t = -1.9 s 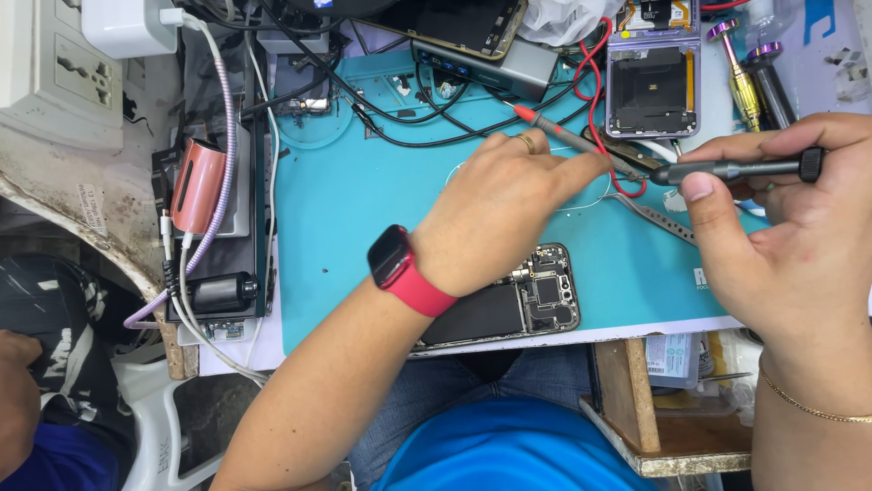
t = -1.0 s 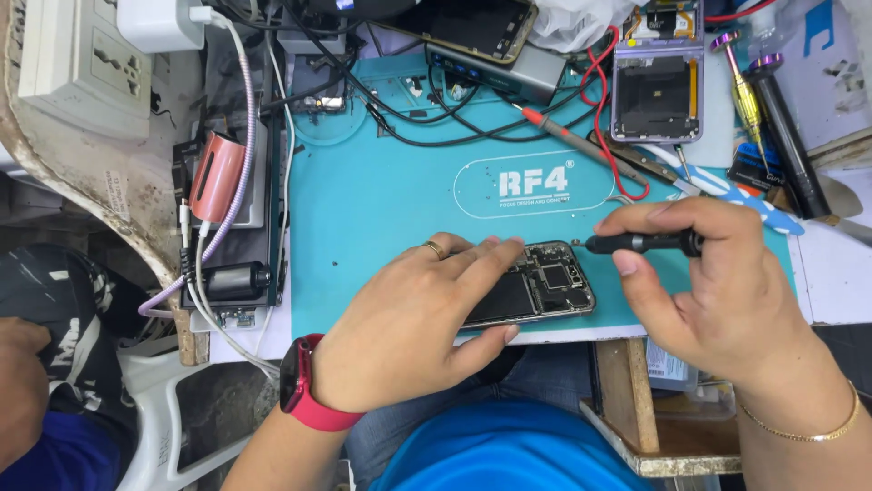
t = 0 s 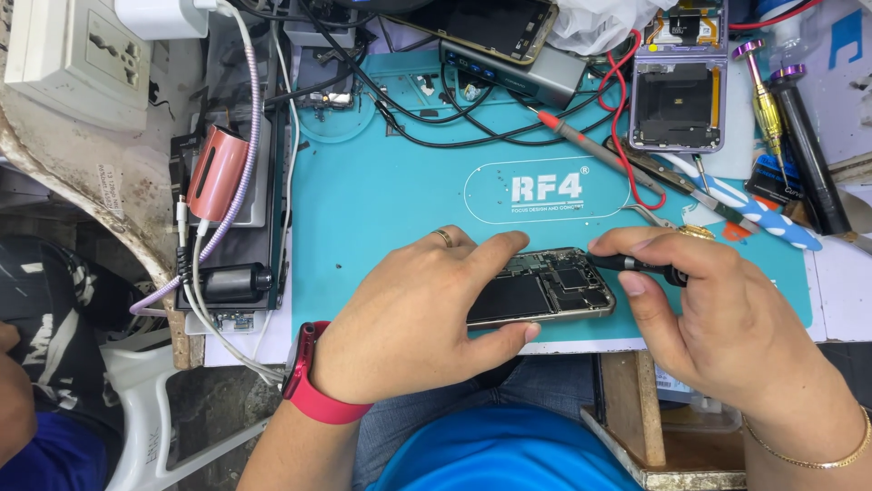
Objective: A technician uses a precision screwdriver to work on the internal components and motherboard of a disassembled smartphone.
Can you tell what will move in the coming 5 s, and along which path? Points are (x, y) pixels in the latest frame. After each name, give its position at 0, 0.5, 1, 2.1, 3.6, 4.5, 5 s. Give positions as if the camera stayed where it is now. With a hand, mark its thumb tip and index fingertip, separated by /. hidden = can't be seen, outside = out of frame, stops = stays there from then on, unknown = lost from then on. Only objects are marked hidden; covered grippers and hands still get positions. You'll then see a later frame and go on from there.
dark gray precision screwdriver: (634, 265) (624, 268) (601, 277) (621, 275) (650, 259) (730, 211) (771, 196)
opened smartphone with exposed battery and motherboard: (525, 289) (524, 289) (522, 290) (523, 290) (510, 302) stops
left hand: (532, 332)/(523, 243) (531, 332)/(521, 248) (529, 334)/(520, 254) (529, 337)/(519, 250) (516, 355)/(519, 261) (611, 200)/(647, 186) (544, 205)/(630, 177)
right hand: (634, 282)/(645, 249) (624, 283)/(644, 261) (587, 310)/(620, 298) (633, 296)/(647, 289) (642, 281)/(688, 264) (703, 217)/(789, 197) (740, 193)/(835, 184)

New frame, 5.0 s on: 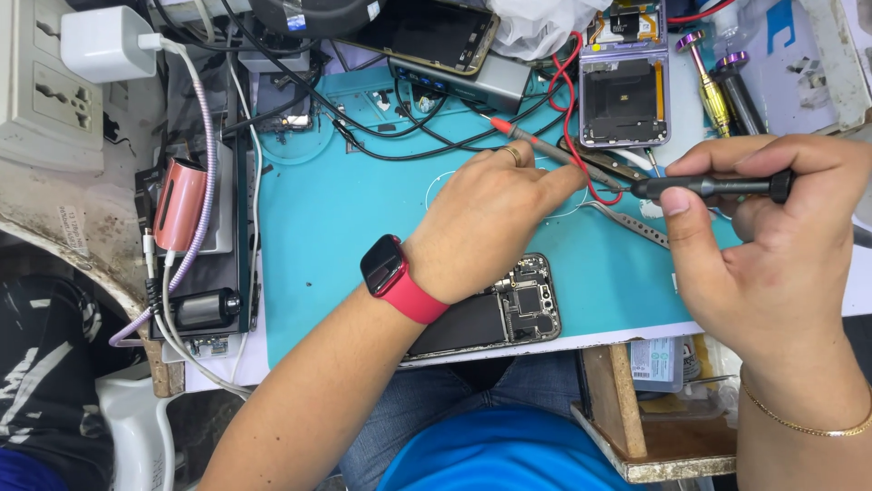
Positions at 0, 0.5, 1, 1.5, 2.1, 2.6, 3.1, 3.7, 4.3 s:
dark gray precision screwdriver: (706, 187) (697, 188) (719, 193) (687, 204) (694, 206) (690, 184) (672, 184) (676, 204) (666, 237)
left hand: (504, 209)/(582, 176) (479, 224)/(550, 201) (480, 304)/(476, 241) (464, 374)/(455, 273) (462, 372)/(477, 276) (408, 64)/(427, 34) (437, 92)/(408, 141) (440, 88)/(400, 135) (448, 93)/(405, 138)
right hand: (678, 186)/(761, 172) (672, 187)/(747, 172) (706, 188)/(769, 110) (671, 205)/(734, 135) (696, 202)/(739, 176) (711, 185)/(725, 197) (681, 191)/(709, 196) (676, 209)/(711, 198) (680, 233)/(710, 210)

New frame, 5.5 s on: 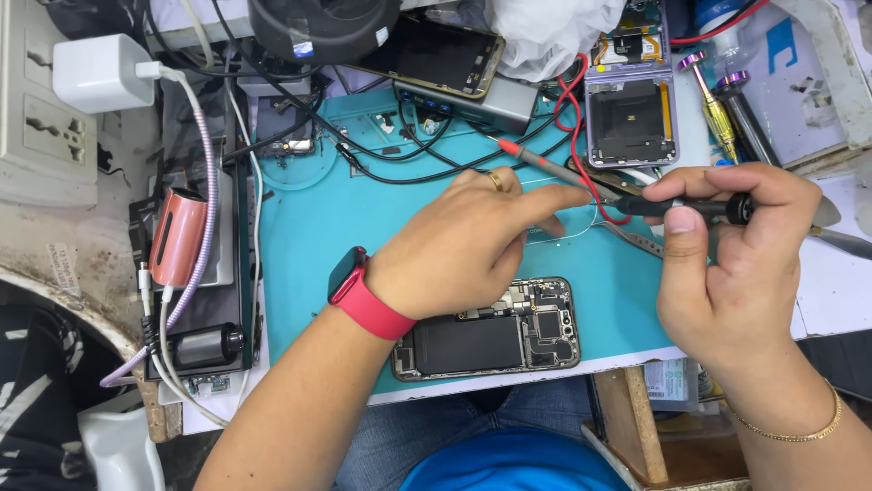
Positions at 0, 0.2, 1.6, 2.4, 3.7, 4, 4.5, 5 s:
dark gray precision screwdriver: (674, 207) (678, 208) (672, 224) (673, 241) (665, 244) (670, 242) stops
left hand: (504, 238)/(585, 199) (502, 245)/(591, 199) (547, 236)/(557, 208) (564, 225)/(541, 230) (559, 228)/(537, 229) (561, 230)/(537, 229) (565, 230)/(541, 229) (561, 223)/(538, 231)
right hand: (682, 211)/(719, 186) (684, 210)/(723, 185) (682, 230)/(718, 214) (686, 249)/(725, 234) (681, 253)/(719, 235) (685, 252)/(723, 233) (688, 252)/(729, 233) (691, 254)/(733, 234)

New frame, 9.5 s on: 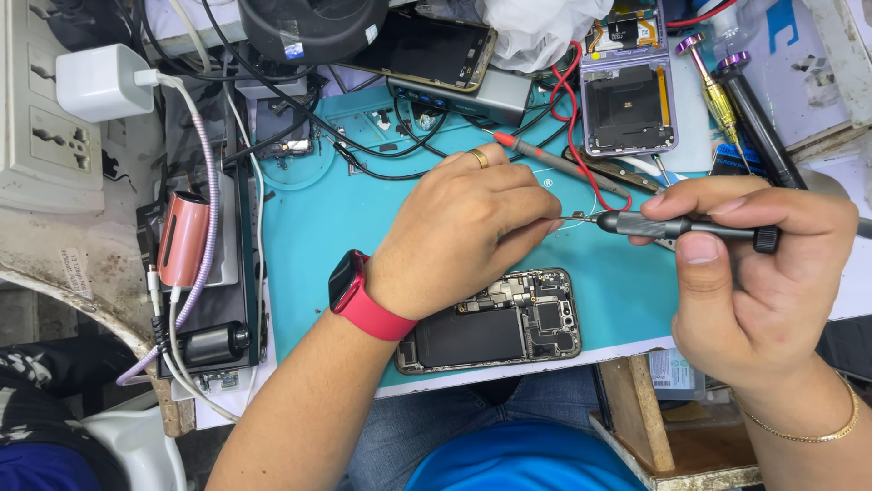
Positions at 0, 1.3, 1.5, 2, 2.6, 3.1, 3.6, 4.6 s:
dark gray precision screwdriver: (679, 229) (678, 229) (678, 229) (702, 232) (668, 251) (630, 279) (615, 285) (612, 285)
opened smartphone with exposed battery and motherboard: (486, 323) (486, 323) (486, 323) (486, 323) (489, 325) (489, 322) (511, 306) (516, 303)
left hand: (560, 219)/(542, 226) (560, 219)/(542, 226) (560, 221)/(543, 225) (513, 247)/(521, 246) (493, 344)/(492, 342) (497, 327)/(506, 306) (496, 283)/(487, 294) (494, 279)/(486, 287)
right hand: (696, 235)/(739, 216) (696, 237)/(739, 218) (696, 237)/(739, 218) (717, 235)/(762, 216) (679, 257)/(712, 232) (635, 288)/(638, 262) (620, 293)/(618, 272) (613, 294)/(608, 271)

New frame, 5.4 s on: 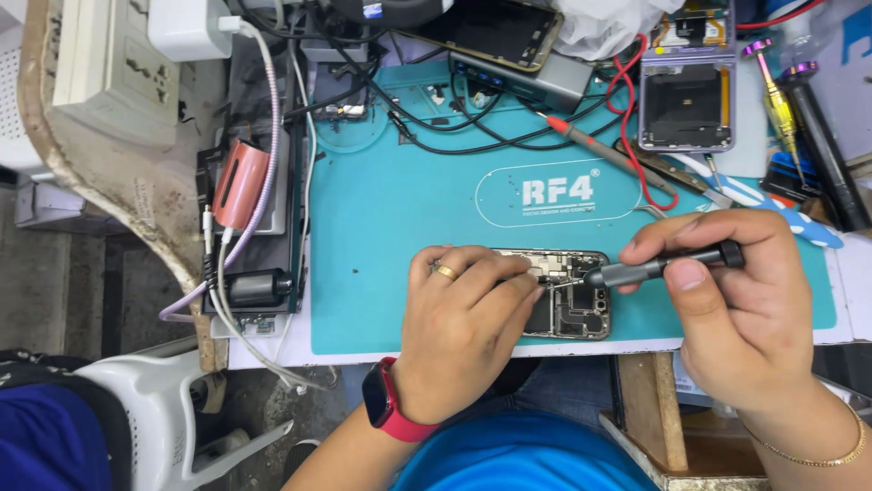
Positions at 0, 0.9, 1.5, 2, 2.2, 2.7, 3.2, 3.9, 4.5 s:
dark gray precision screwdriver: (657, 267) (636, 276) (681, 261) (744, 237) (740, 237) (664, 267) (660, 264) (653, 292) hidden
opened smartphone with exposed battery and motherboard: (525, 293) (522, 295) (520, 295) (521, 294) (525, 294) (542, 278) (545, 274) stops
left hand: (537, 284)/(536, 281) (535, 286)/(534, 283) (503, 296)/(525, 302) (522, 305)/(524, 304) (521, 298)/(527, 295) (530, 248)/(522, 248) (527, 245)/(521, 244) stops
right hand: (682, 264)/(692, 246) (659, 278)/(668, 258) (710, 262)/(726, 244) (774, 234)/(805, 215) (765, 236)/(792, 214) (672, 280)/(663, 246) (663, 276)/(655, 247) (654, 283)/(621, 259) (649, 272)/(628, 241)

